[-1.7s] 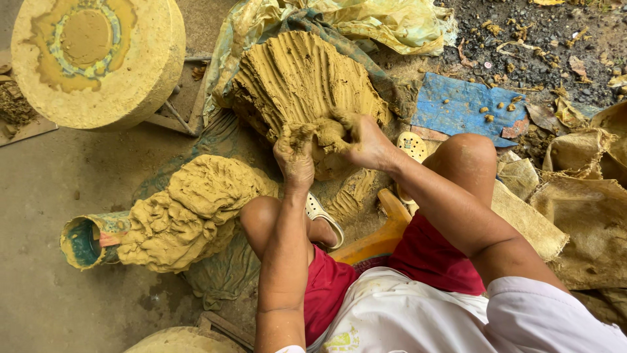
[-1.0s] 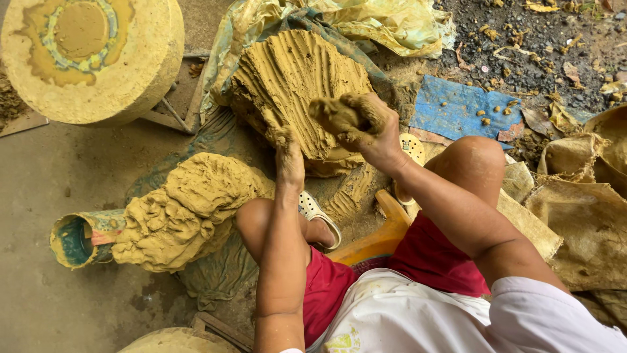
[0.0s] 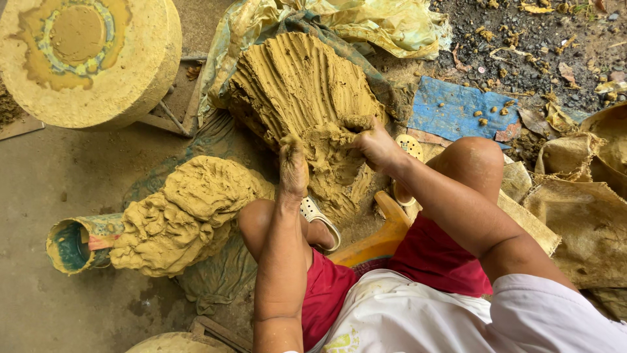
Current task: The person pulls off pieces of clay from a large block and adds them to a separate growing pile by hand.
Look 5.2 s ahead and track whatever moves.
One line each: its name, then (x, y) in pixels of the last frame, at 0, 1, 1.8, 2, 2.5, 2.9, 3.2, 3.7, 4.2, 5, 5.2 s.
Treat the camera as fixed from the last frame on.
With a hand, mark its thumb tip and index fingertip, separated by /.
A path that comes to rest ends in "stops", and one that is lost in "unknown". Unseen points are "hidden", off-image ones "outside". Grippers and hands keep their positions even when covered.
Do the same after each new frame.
lump of ochre clay: (333, 165) (318, 152) (316, 151) (317, 148) (320, 149) (319, 150) (318, 152) (319, 149) (321, 146) (334, 133) (339, 139)
left hand: (299, 138)/(310, 144) (295, 134)/(302, 154) (273, 135)/(275, 126) (269, 129)/(279, 118) (282, 135)/(288, 125) (281, 135)/(290, 125) (278, 136)/(282, 124) (280, 137)/(283, 127) (269, 141)/(280, 112) (328, 159)/(304, 122) (338, 175)/(300, 121)
right hand: (346, 143)/(344, 126) (336, 171)/(321, 141) (366, 116)/(370, 102) (368, 105)/(365, 102) (374, 126)/(365, 106) (387, 121)/(374, 109) (402, 143)/(379, 128) (349, 144)/(354, 79) (331, 127)/(331, 116) (348, 119)/(358, 95) (351, 123)/(355, 105)

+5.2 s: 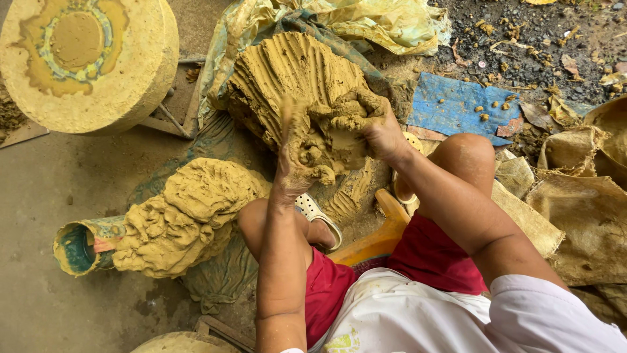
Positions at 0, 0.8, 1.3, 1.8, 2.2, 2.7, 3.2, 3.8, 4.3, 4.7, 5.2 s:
lump of ochre clay: (333, 137) (314, 134) (324, 130) (320, 138) (320, 138) (325, 142) (316, 146) (309, 153) (300, 151) stops
left hand: (332, 173)/(293, 121) (289, 137)/(291, 120) (291, 139)/(291, 136) (316, 150)/(298, 116) (303, 146)/(268, 110) (313, 137)/(300, 120) (302, 141)/(291, 125) (288, 134)/(284, 129) (278, 130)/(276, 129) (264, 132)/(267, 119) (274, 133)/(275, 124)
right hand: (345, 122)/(349, 103) (313, 154)/(325, 102) (337, 122)/(353, 100) (331, 138)/(330, 111) (340, 130)/(330, 118) (346, 117)/(334, 117) (336, 115)/(345, 106) (322, 156)/(313, 138) (346, 159)/(334, 153) (373, 143)/(366, 142) (331, 147)/(317, 129)

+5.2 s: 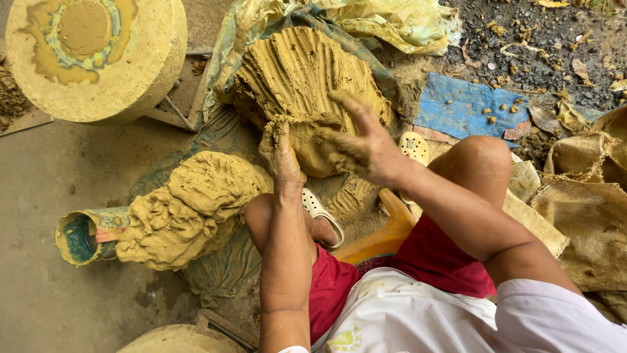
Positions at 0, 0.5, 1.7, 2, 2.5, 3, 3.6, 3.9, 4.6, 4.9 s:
lump of ochre clay: (308, 144) (303, 144) (303, 142) (307, 142) (299, 141) (302, 137) (311, 139) (330, 123) (325, 132) (325, 133)
left hand: (281, 128)/(280, 119) (269, 134)/(271, 121) (279, 127)/(280, 124) (282, 128)/(284, 124) (267, 128)/(274, 113) (267, 128)/(275, 113) (274, 133)/(283, 116) (302, 135)/(294, 109) (314, 131)/(308, 125) (308, 128)/(301, 121)
right hand: (338, 145)/(325, 126) (318, 171)/(314, 141) (328, 167)/(321, 135) (330, 171)/(328, 127) (364, 118)/(374, 108) (460, 54)/(463, 23) (317, 152)/(324, 108) (342, 114)/(358, 96) (347, 144)/(341, 94) (354, 146)/(343, 88)

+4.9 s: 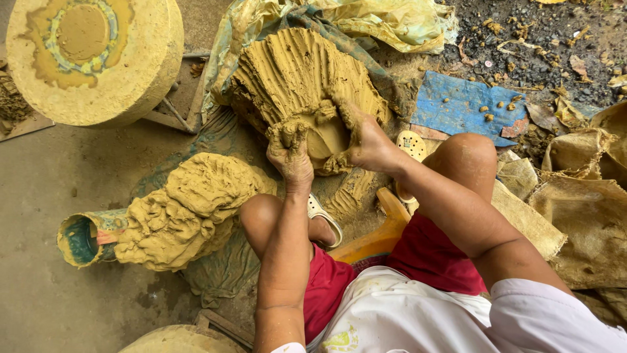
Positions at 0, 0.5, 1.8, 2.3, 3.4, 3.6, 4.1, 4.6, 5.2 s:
lump of ochre clay: (318, 135) (319, 142) (318, 137) (313, 138) (298, 138) (287, 136) (292, 134) (318, 125) (330, 117)
left hand: (302, 130)/(295, 124) (299, 127)/(295, 124) (319, 132)/(299, 114) (319, 132)/(302, 118) (301, 130)/(280, 120) (285, 129)/(259, 118) (286, 129)/(264, 116) (293, 130)/(269, 114) (243, 142)/(223, 116)
right hand: (348, 148)/(336, 91) (345, 139)/(356, 107) (340, 142)/(334, 119) (331, 142)/(323, 121) (319, 163)/(320, 156) (358, 143)/(356, 139) (416, 67)/(442, 28) (326, 148)/(339, 99) (357, 119)/(349, 103)

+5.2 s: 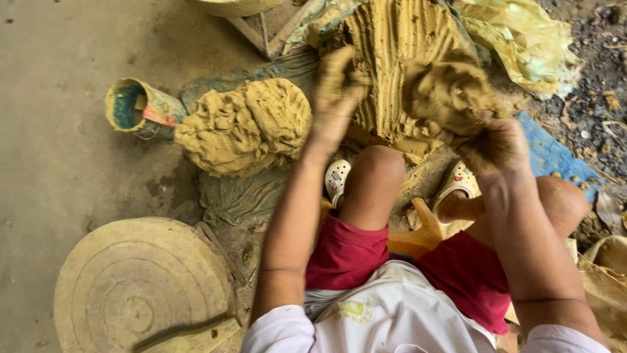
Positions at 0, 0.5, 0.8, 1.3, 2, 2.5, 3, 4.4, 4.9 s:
lump of ochre clay: hidden hidden hidden hidden hidden hidden hidden (384, 138) (386, 164)
left hand: (353, 82)/(345, 49) (223, 129)/(199, 114) (225, 128)/(192, 115) (215, 131)/(173, 115) (210, 127)/(184, 118) (202, 126)/(172, 122) (200, 133)/(170, 128) (200, 118)/(179, 116) (201, 124)/(172, 123)
right hand: (482, 108)/(477, 92) (353, 97)/(345, 88) (267, 166)/(270, 162) (428, 90)/(428, 58) (572, 141)/(570, 115) (414, 110)/(405, 99) (415, 43)/(417, 41) (387, 135)/(389, 136) (375, 172)/(386, 174)

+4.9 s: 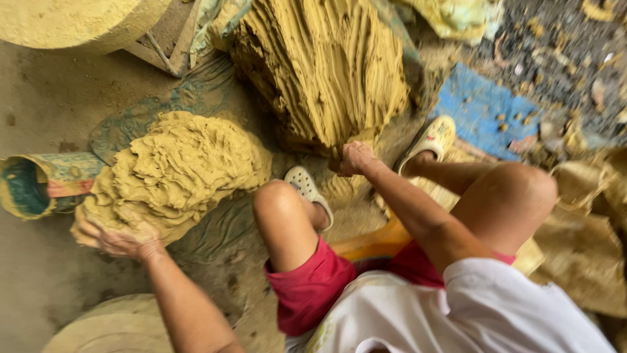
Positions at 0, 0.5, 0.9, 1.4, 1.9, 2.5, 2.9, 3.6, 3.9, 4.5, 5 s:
lump of ochre clay: (347, 155) (350, 124) (347, 155) (364, 166) (373, 165) (339, 172) (377, 151) (355, 153) (349, 153) (357, 149) (349, 137)
left hand: (120, 201)/(86, 208) (117, 206)/(65, 222) (323, 144)/(348, 122) (339, 133)/(369, 128) (344, 150)/(372, 131) (292, 155)/(336, 121) (335, 149)/(339, 110) (331, 133)/(329, 124) (313, 134)/(315, 137) (342, 145)/(318, 120) (308, 136)/(304, 113)
right hand: (338, 167)/(350, 165) (338, 157)/(354, 103) (379, 196)/(356, 155) (397, 180)/(374, 157) (464, 178)/(449, 161) (482, 116)/(497, 83) (392, 178)/(392, 115) (383, 172)/(387, 103) (369, 168)/(376, 112) (380, 162)/(373, 121) (358, 173)/(377, 113)

